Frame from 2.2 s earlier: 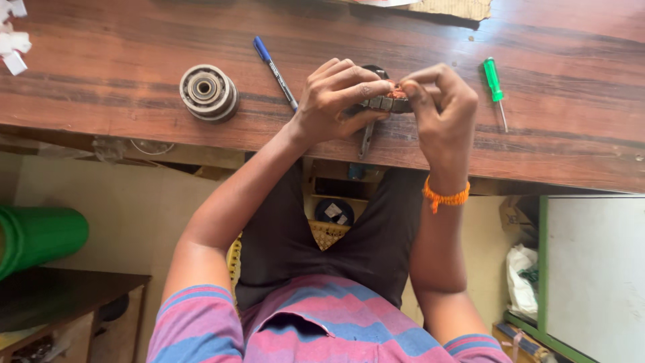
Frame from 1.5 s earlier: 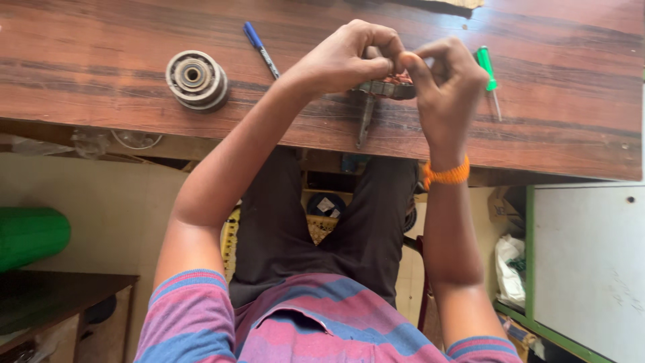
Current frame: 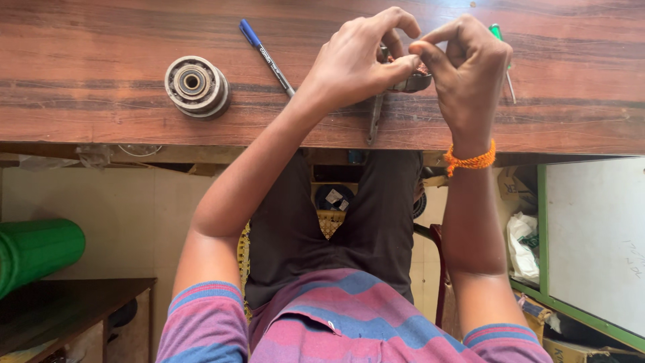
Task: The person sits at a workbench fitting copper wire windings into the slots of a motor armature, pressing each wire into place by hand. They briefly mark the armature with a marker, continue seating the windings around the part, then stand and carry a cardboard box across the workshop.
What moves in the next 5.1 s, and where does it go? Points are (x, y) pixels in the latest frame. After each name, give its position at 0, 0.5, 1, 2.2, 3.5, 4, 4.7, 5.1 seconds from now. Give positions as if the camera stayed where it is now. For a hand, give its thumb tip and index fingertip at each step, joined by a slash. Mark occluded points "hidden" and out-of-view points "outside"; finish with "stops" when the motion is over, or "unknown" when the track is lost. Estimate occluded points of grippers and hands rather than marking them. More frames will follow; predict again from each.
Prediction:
motor armature with copper windings: (408, 80) (385, 76) (389, 79) (383, 73) (403, 81) (387, 77) (394, 81) (393, 81)
left hand: (410, 64)/(403, 42) (377, 73)/(379, 65) (393, 97)/(400, 62) (364, 64)/(374, 63) (409, 58)/(403, 45) (366, 70)/(372, 68) (399, 100)/(398, 69) (409, 95)/(400, 65)
right hand: (412, 42)/(428, 42) (376, 98)/(381, 101) (409, 112)/(411, 115) (383, 88)/(391, 93) (405, 34)/(423, 37) (378, 97)/(387, 100) (423, 98)/(429, 107) (412, 54)/(417, 59)

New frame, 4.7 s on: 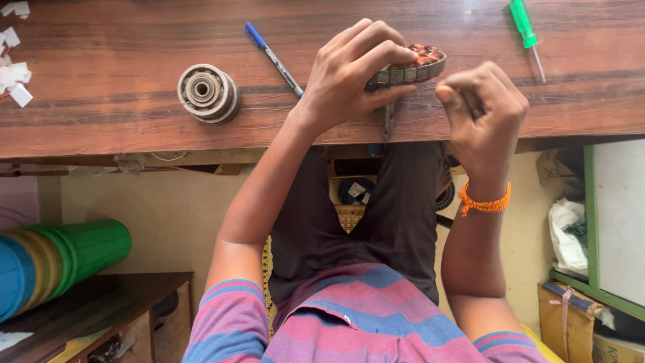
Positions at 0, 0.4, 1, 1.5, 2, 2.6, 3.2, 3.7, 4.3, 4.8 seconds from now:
left hand: (412, 88)/(408, 56) (423, 82)/(411, 52) (384, 52)/(398, 48) (396, 85)/(401, 44) (410, 82)/(401, 54) (408, 43)/(412, 41) (387, 72)/(388, 53) (402, 79)/(381, 54) (418, 40)/(415, 25) (370, 60)/(389, 56)
right hand: (438, 84)/(446, 94) (424, 39)/(430, 43) (410, 49)/(427, 63) (393, 97)/(400, 110) (435, 46)/(438, 51) (419, 25)/(432, 31) (386, 100)/(389, 104) (440, 66)/(442, 70) (416, 16)/(433, 15) (388, 86)/(399, 93)

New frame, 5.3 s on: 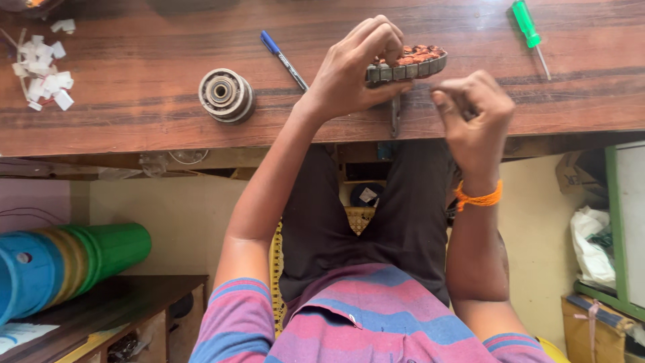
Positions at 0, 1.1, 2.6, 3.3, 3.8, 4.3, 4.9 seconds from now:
motor armature with copper windings: (405, 67) (400, 70) (403, 64) (391, 69) (395, 72) (391, 77) (393, 80)
left hand: (408, 83)/(388, 57) (401, 54)/(409, 50) (408, 91)/(413, 49) (387, 100)/(400, 62) (392, 101)/(398, 64) (389, 114)/(401, 70) (391, 107)/(399, 69)
right hand: (434, 91)/(440, 92) (422, 52)/(434, 55) (402, 96)/(400, 98) (388, 109)/(387, 107) (391, 112)/(388, 112) (387, 119)/(385, 117) (394, 125)/(394, 126)

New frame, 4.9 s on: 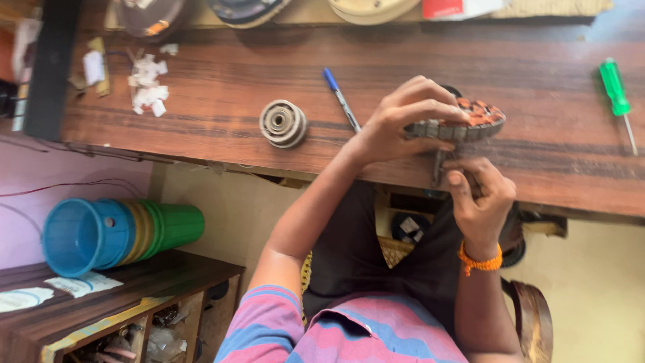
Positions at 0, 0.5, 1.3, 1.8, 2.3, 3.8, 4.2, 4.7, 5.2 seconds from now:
motor armature with copper windings: (456, 123) (469, 123) (474, 124) (463, 122) (471, 114) (461, 108) (471, 108) stops
left hand: (450, 149)/(463, 114) (465, 145)/(474, 115) (488, 136)/(473, 110) (456, 117)/(468, 110) (460, 121)/(471, 102) (458, 103)/(459, 96) (454, 114)/(457, 93) (467, 127)/(456, 101) (486, 128)/(460, 97)
right hand: (451, 166)/(451, 166) (490, 162)/(494, 161) (497, 89)/(504, 89) (502, 95)/(519, 113) (456, 145)/(461, 151) (470, 117)/(477, 119) (449, 130)/(456, 134) (519, 127)/(528, 133) (504, 80)/(513, 85)

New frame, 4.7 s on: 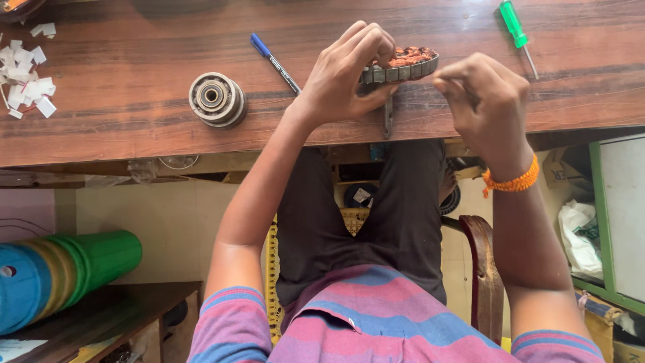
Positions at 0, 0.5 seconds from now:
left hand: (396, 84)/(382, 58) (413, 81)/(385, 55)
right hand: (440, 77)/(448, 81) (421, 32)/(430, 36)

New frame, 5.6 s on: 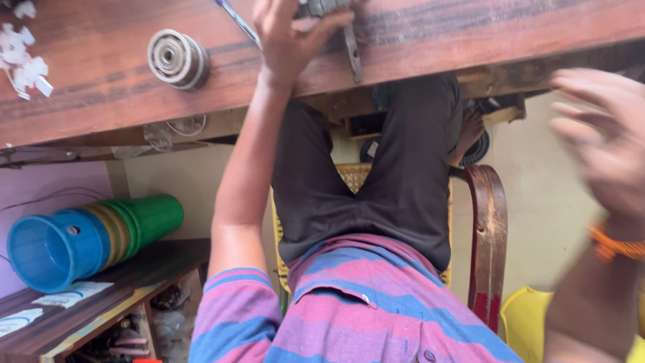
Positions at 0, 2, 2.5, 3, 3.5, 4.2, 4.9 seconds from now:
motor armature with copper windings: (324, 6) outside outside outside outside outside outside
left hand: (351, 15)/outside outside outside (381, 4)/outside outside outside outside

